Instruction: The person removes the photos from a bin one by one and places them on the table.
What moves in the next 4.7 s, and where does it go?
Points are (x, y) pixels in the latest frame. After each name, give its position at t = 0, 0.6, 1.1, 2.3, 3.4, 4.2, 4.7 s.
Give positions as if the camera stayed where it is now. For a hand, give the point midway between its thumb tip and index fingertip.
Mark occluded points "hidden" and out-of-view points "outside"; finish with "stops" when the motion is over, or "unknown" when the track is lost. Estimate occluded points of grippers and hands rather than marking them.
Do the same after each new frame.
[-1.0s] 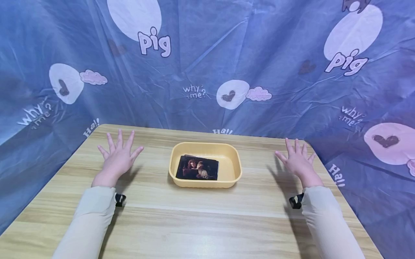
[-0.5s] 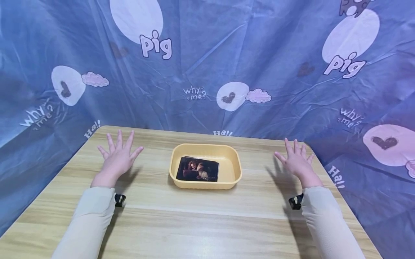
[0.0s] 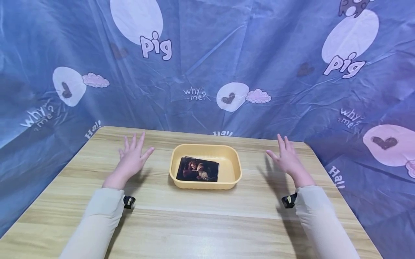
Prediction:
dark photo of a couple: (198, 170) (198, 170) (198, 170) (196, 170) (197, 169) (229, 139) (255, 145)
left hand: (151, 139) (167, 145) (174, 155) (177, 162) stops
right hand: (278, 142) (251, 137) (224, 146) (211, 168) (210, 163) (247, 142) (270, 151)

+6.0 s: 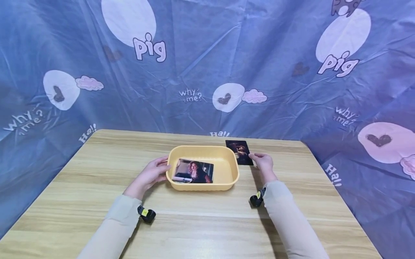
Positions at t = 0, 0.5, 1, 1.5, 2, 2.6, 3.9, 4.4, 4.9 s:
color photo of a red-haired woman: (194, 171) (194, 171) (194, 171) (194, 171) (193, 172) (193, 170) (236, 137) (258, 149) (262, 151)
right hand: (257, 155) (244, 139) (210, 155) (205, 166) (205, 171) (206, 168) (252, 139) (274, 152) (277, 157)

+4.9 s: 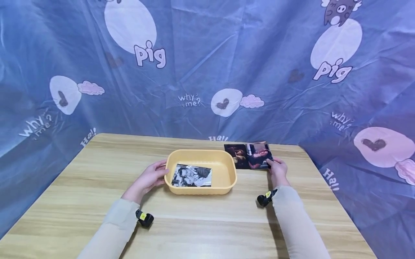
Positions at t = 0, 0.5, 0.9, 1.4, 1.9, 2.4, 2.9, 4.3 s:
right hand: (274, 160) (275, 160) (276, 159) (257, 144) (213, 156) (203, 169) (204, 177) (208, 168)

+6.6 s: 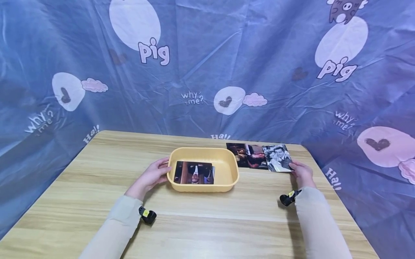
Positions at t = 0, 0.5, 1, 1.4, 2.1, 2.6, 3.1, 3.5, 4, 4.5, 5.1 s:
color photo of a man in a tuxedo: (193, 173) (193, 173) (193, 173) (193, 173) (193, 173) (193, 173) (194, 173) (193, 171) (196, 165) (210, 144) (257, 138)
right hand: (295, 164) (298, 162) (278, 142) (242, 142) (204, 160) (203, 167) (204, 171) (204, 169) (210, 159) (226, 142) (273, 140)

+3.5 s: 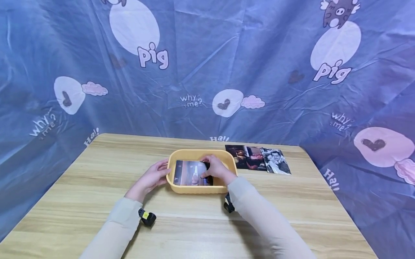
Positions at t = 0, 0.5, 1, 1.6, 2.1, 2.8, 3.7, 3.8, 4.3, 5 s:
color photo of a man in a tuxedo: (193, 173) (195, 167) (209, 146) (255, 139) (286, 153) (293, 162) (289, 163) stops
right hand: (203, 171) (208, 161) (225, 144) (271, 141) (303, 158) (311, 170) (311, 165) (312, 163) (285, 144) (210, 156)

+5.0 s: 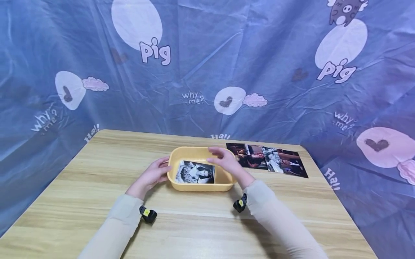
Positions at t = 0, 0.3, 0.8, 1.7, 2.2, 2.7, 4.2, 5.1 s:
black-and-white photo of a woman in a gown: (195, 172) (195, 172) (195, 172) (195, 171) (197, 168) (199, 165) (264, 168) (252, 177)
right hand: (212, 155) (202, 164) (205, 170) (207, 172) (210, 165) (211, 160) (280, 175) (269, 183)

